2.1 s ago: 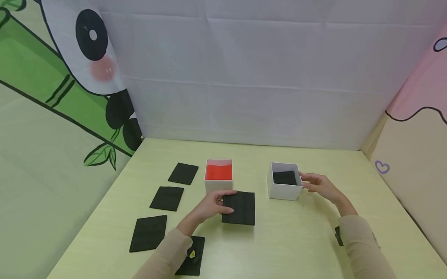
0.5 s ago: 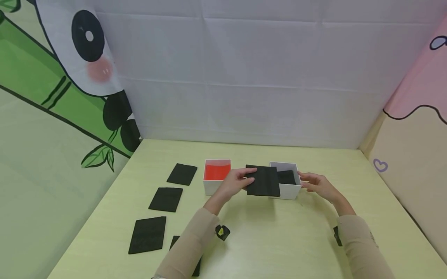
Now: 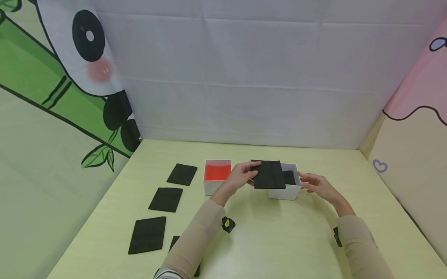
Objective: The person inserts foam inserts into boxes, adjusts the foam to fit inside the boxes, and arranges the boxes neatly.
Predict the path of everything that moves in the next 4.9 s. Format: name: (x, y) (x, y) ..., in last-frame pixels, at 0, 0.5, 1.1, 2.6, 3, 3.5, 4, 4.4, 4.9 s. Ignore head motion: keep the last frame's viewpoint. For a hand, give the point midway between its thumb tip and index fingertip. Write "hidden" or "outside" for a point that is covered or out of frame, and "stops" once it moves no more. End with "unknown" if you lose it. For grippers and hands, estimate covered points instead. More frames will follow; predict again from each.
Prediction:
black square foam insert: (268, 174) (273, 171) (274, 172) (285, 172) (285, 173) stops
left hand: (253, 168) (258, 165) (260, 165) (272, 169) (272, 168) (275, 169) (278, 174) (277, 179) (285, 183)

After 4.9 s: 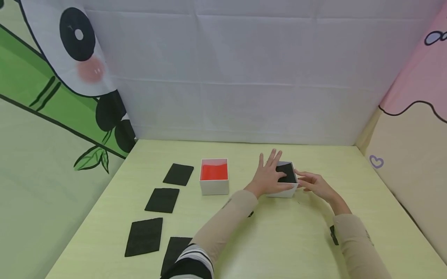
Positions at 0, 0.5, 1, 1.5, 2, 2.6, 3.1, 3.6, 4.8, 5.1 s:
left hand: (282, 181) (284, 184) (280, 185) (278, 188) (279, 186) (282, 181) (276, 182) (270, 185) (248, 192) (242, 195)

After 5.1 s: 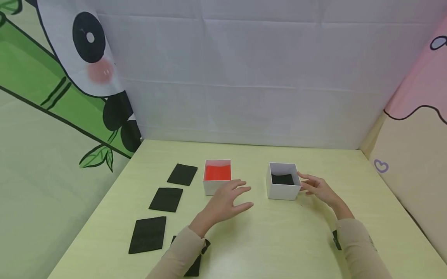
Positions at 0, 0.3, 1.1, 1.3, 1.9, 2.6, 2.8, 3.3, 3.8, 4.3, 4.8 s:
black square foam insert: (192, 266) (192, 266) (192, 266) (192, 266) (192, 266) (172, 267) (172, 264) (169, 259) (180, 245) (199, 232) (219, 218)
left hand: (245, 196) (236, 199) (210, 209) (202, 214) (189, 237) (184, 258) (185, 257) (183, 245) (186, 231) (201, 220) (216, 206)

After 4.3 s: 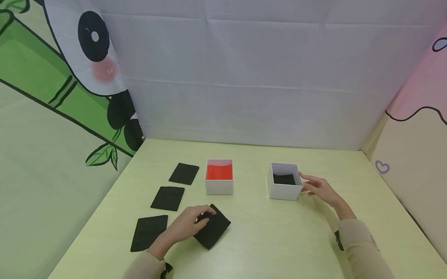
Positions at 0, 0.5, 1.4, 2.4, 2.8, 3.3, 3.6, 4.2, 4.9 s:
black square foam insert: (211, 226) (230, 213) (257, 189) (274, 174) (279, 172) (284, 171) stops
left hand: (206, 217) (221, 203) (244, 185) (260, 168) (264, 166) (270, 166) (273, 166) (272, 169) (273, 170)

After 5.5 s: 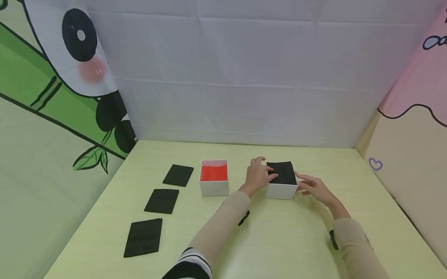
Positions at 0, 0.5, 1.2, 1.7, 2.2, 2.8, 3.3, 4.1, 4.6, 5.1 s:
left hand: (268, 172) (280, 175) (279, 182) (276, 186) (275, 186) (276, 182) (270, 181) (263, 185) (252, 188) (237, 189)

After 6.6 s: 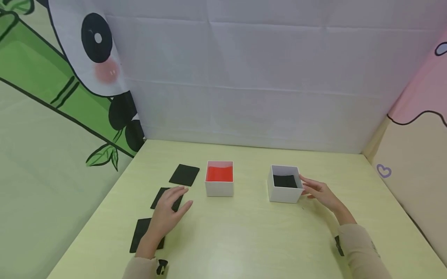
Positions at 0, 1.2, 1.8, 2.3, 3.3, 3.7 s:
black square foam insert: (145, 233) (145, 233) (150, 234) (150, 234) (152, 227) (160, 222)
left hand: (185, 195) (157, 221) (149, 233) (149, 233) (153, 224) (161, 216)

